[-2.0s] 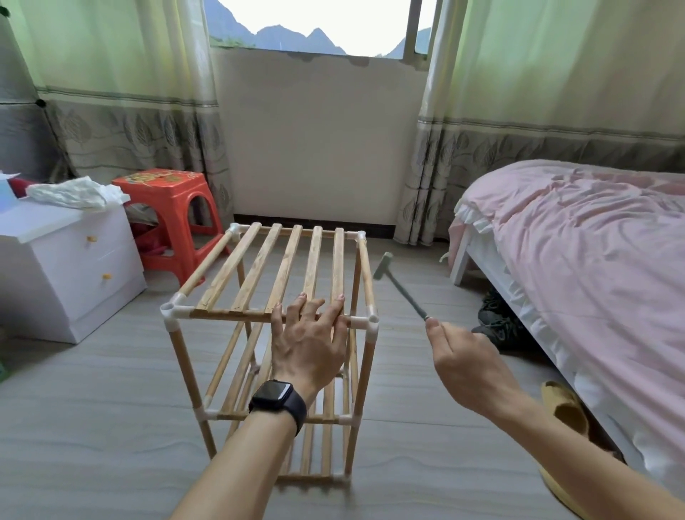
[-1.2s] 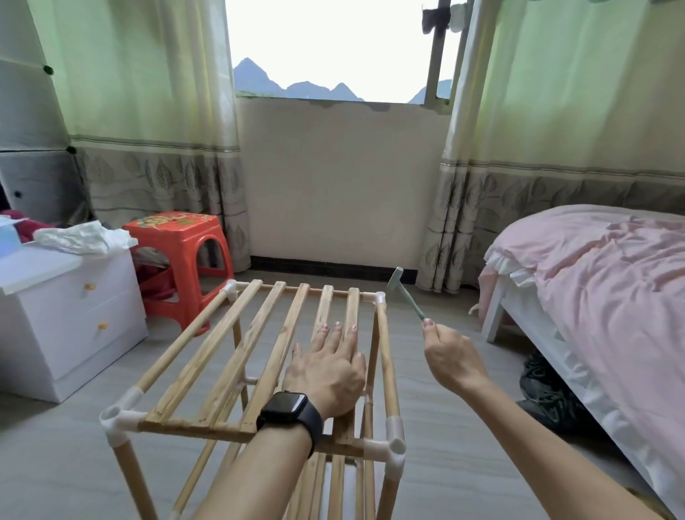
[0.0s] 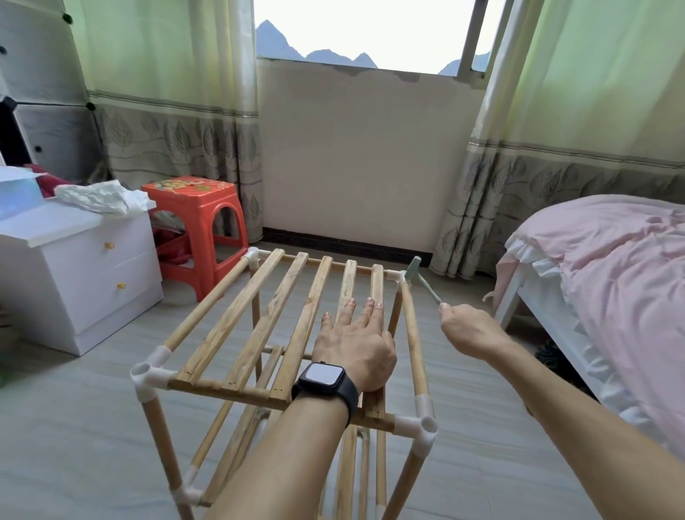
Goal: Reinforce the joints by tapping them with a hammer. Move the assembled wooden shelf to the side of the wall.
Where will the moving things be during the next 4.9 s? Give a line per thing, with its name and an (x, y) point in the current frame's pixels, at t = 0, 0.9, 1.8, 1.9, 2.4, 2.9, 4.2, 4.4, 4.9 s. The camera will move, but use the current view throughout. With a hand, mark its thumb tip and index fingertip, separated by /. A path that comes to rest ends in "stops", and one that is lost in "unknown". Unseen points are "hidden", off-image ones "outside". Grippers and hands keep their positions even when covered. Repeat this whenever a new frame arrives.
wooden slatted shelf: (294, 375) (296, 372) (293, 424) (293, 424) (294, 414) (305, 403) (328, 469) (326, 474) (329, 458)
small gray-green hammer: (426, 285) (452, 211) (465, 342) (470, 376) (436, 487) (412, 469) (408, 369) (312, 402) (263, 427)
left hand: (385, 327)/(380, 296) (384, 325)/(379, 295) (197, 341)/(183, 305) (142, 376)/(113, 350) (168, 473)/(176, 468) (193, 460)/(195, 468) (245, 422)/(255, 439) (241, 446)/(247, 465) (241, 446)/(240, 463)
right hand: (455, 288)/(447, 313) (445, 255)/(435, 283) (482, 398)/(447, 404) (480, 433)/(445, 438) outside (383, 479)/(393, 509) (419, 401)/(417, 420) (334, 431)/(338, 459) (284, 437)/(293, 469)

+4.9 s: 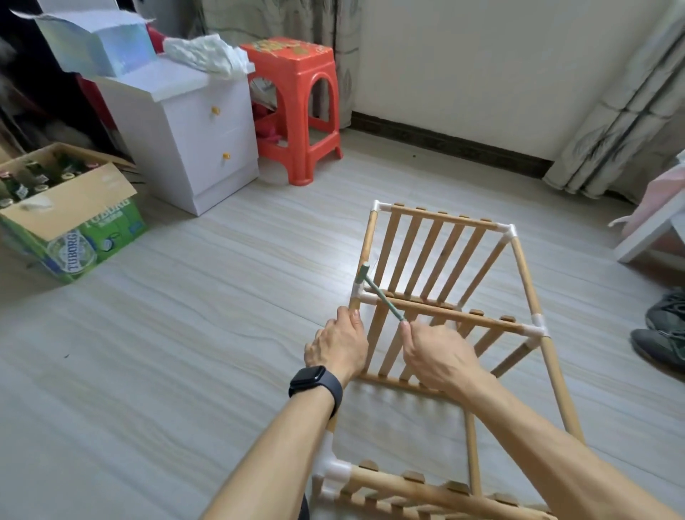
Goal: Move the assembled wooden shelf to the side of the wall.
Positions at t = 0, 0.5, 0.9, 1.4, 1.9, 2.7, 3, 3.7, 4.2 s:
wooden slatted shelf: (439, 338) (426, 350) (429, 364) (427, 365) (442, 335) (448, 229) (458, 235) (461, 255) (461, 255)
small gray-green hammer: (382, 296) (531, 298) (646, 481) (628, 483) outside (635, 87) (640, 112) outside (544, 467)
left hand: (356, 309)/(350, 322) (355, 303)/(351, 321) (333, 373)/(348, 392) (351, 449)/(335, 447) (381, 184)/(371, 225) (415, 99)/(386, 61) (423, 120)/(406, 92) (511, 181)/(517, 150) (426, 445)/(418, 417)
right hand: (403, 308)/(408, 338) (546, 344)/(529, 377) outside (621, 513)/(573, 505) outside/(660, 319) (635, 116)/(607, 138) (640, 149)/(617, 162) outside/(672, 243) (554, 509)/(546, 513)

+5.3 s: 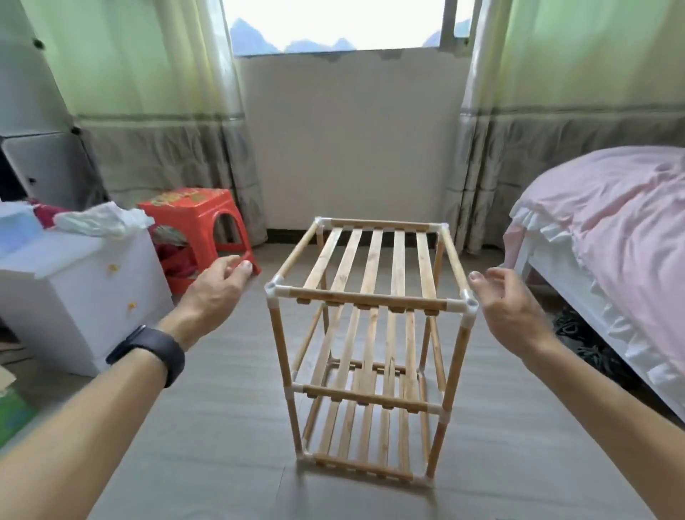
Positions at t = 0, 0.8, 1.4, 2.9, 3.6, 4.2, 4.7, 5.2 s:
wooden slatted shelf: (371, 343) (377, 318) (497, 347) hidden hidden hidden hidden hidden
left hand: (249, 262)/(242, 258) (297, 241)/(300, 240) (373, 123)/(380, 138) unknown
right hand: (474, 268)/(483, 267) (459, 242)/(459, 244) outside unknown

